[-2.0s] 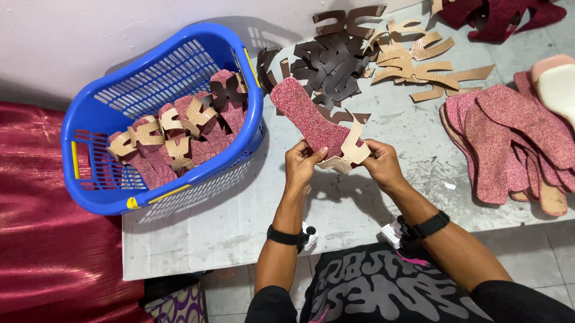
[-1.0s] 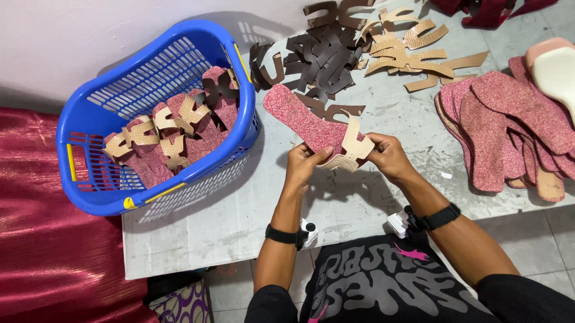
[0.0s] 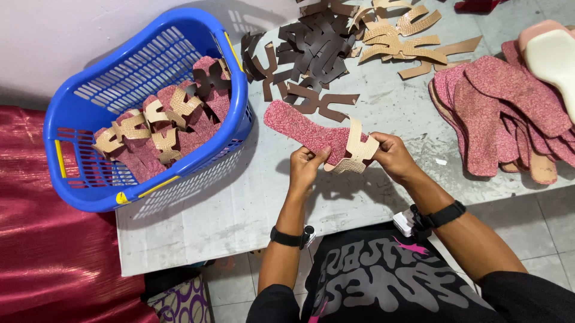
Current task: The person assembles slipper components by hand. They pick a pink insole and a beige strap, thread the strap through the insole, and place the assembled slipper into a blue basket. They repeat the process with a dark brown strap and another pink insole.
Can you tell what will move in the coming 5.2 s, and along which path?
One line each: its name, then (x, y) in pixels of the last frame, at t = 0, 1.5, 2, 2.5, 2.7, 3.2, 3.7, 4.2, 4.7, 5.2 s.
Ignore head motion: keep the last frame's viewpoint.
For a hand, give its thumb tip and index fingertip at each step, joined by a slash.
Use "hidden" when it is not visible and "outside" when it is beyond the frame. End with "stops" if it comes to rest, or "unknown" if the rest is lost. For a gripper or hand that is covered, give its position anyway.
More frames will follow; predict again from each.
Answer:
pink speckled insole: (314, 135) (317, 142) (319, 141) (316, 143) (312, 150) (313, 144) (324, 136) (327, 127) (329, 125) (317, 121)
beige H-shaped strap: (358, 149) (360, 157) (362, 155) (361, 155) (356, 159) (357, 161) (358, 164) (356, 164) (357, 163) (355, 152)
left hand: (328, 150)/(328, 147) (336, 164)/(332, 156) (337, 163)/(334, 156) (334, 167)/(335, 162) (334, 165)/(335, 161) (334, 165)/(333, 163) (336, 161)/(333, 156) (337, 154)/(333, 149) (343, 148)/(340, 144) (336, 141)/(337, 136)
right hand: (363, 149)/(359, 148) (364, 157)/(361, 156) (367, 156)/(362, 153) (365, 157)/(362, 156) (361, 160)/(359, 160) (380, 166)/(365, 146) (352, 147)/(346, 126) (352, 144)/(344, 134) (348, 142)/(345, 139) (358, 123)/(348, 117)

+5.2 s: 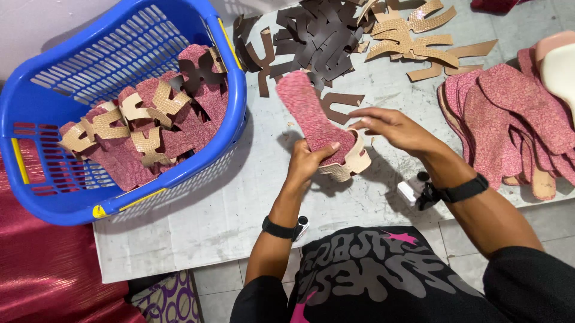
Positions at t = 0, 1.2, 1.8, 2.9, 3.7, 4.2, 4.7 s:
pink speckled insole: (315, 123) (308, 128) (310, 132) (336, 127) (361, 139) (357, 144) (344, 146)
beige H-shaped strap: (356, 159) (347, 134) (349, 134) (383, 132) (407, 135) (405, 135) (394, 138)
left hand: (336, 146)/(337, 140) (329, 133)/(326, 125) (330, 134)/(325, 121) (359, 126)/(352, 114) (386, 143)/(374, 127) (384, 146)/(371, 136) (372, 150)/(356, 136)
right hand: (361, 129)/(349, 121) (358, 138)/(352, 126) (363, 137)/(355, 125) (393, 132)/(390, 124) (419, 133)/(405, 121) (414, 134)/(402, 123) (403, 140)/(391, 125)

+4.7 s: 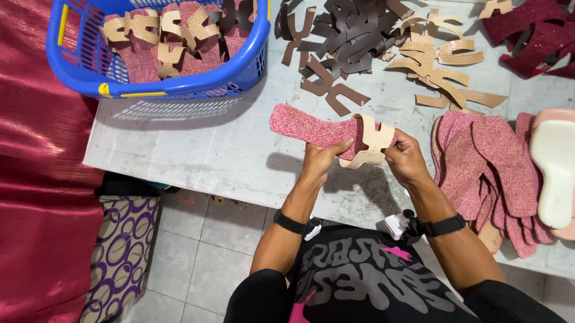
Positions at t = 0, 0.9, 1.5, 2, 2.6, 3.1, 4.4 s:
pink speckled insole: (330, 133) (274, 120) (267, 113) (262, 109) (265, 101) (266, 98) (186, 10)
beige H-shaped strap: (374, 142) (317, 129) (305, 121) (302, 114) (304, 104) (305, 101) outside
left hand: (350, 143)/(343, 127) (284, 127)/(281, 116) (273, 120)/(272, 112) (271, 113)/(268, 103) (268, 106)/(268, 96) (268, 105)/(265, 93) (193, 41)/(203, 32)
right hand: (381, 147)/(376, 131) (320, 133)/(315, 120) (303, 124)/(301, 114) (297, 118)/(293, 105) (302, 109)/(299, 97) (300, 106)/(298, 89) outside

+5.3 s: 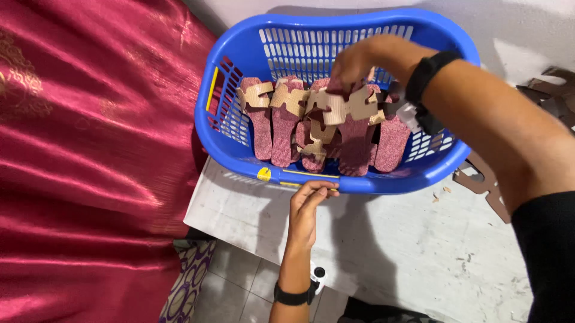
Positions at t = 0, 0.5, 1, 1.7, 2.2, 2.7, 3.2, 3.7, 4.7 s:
pink speckled insole: (356, 130) (351, 135) (348, 157) stops
beige H-shaped strap: (350, 106) (348, 115) (356, 136) stops
pink speckled insole: hidden hidden hidden outside outside outside outside (534, 257) (462, 250)
left hand: (324, 189)/(330, 187) (321, 191)/(328, 188) (324, 196)/(331, 193) (406, 244)/(410, 245) (548, 303)/(544, 304) outside outside (574, 266)/outside (483, 227)/(492, 237)
right hand: (340, 90)/(336, 89) (344, 99)/(346, 97) (333, 69)/(329, 61) outside outside outside outside outside outside/(572, 228)

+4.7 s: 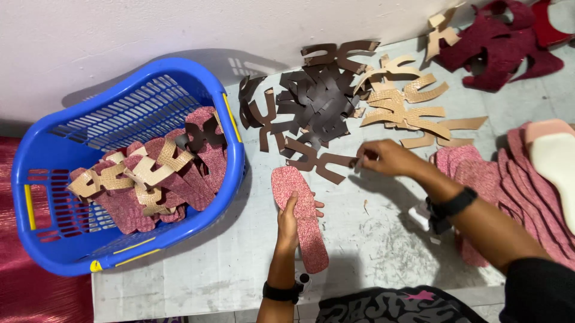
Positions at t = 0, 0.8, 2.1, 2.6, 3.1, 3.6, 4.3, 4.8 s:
pink speckled insole: (300, 215) (293, 200) (285, 194) (285, 195) (291, 192) (291, 195) (298, 201) (318, 214)
dark brown H-shaped strap: hidden hidden hidden hidden hidden (313, 100) (359, 78) (380, 151)
bunch of dark brown straps: (319, 103) (309, 98) (298, 107) (298, 101) (295, 108) (305, 108) stops
left hand: (293, 193)/(313, 194) (289, 178)/(301, 177) (282, 176)/(292, 174) (281, 179)/(291, 176) (289, 175)/(298, 172) (289, 177)/(298, 174) (292, 184)/(302, 176) (319, 209)/(328, 199)
right hand: (362, 161)/(359, 159) (329, 110)/(337, 91) (329, 99)/(319, 83) (327, 91)/(325, 78) (331, 98)/(324, 91) (331, 117)/(325, 94) (360, 77)/(357, 88) (386, 149)/(370, 148)

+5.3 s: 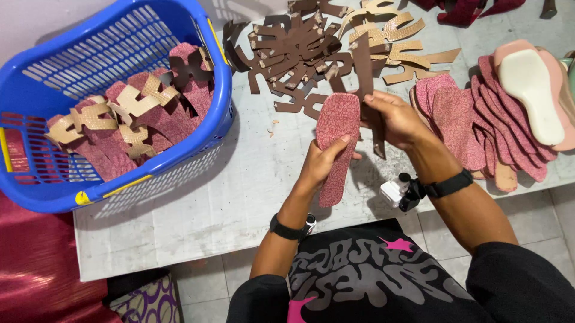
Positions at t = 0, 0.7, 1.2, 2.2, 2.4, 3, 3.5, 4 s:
pink speckled insole: (337, 146) (319, 157) (315, 158) (337, 164) (336, 171) (331, 160) (334, 160) (358, 153)
dark brown H-shaped strap: (368, 99) (350, 142) (356, 127) (344, 135) (336, 131) (335, 124) (343, 128) (364, 127)
left hand: (346, 137)/(353, 132) (324, 149)/(340, 140) (319, 152)/(330, 147) (343, 153)/(348, 146) (344, 156)/(352, 151) (332, 135)/(343, 131) (340, 142)/(344, 134) (332, 150)/(319, 153)
right hand: (368, 98)/(354, 96) (354, 128)/(338, 136) (359, 131)/(355, 104) (347, 129)/(337, 118) (337, 122)/(327, 106) (341, 106)/(346, 90) (358, 124)/(367, 97) (374, 125)/(376, 115)

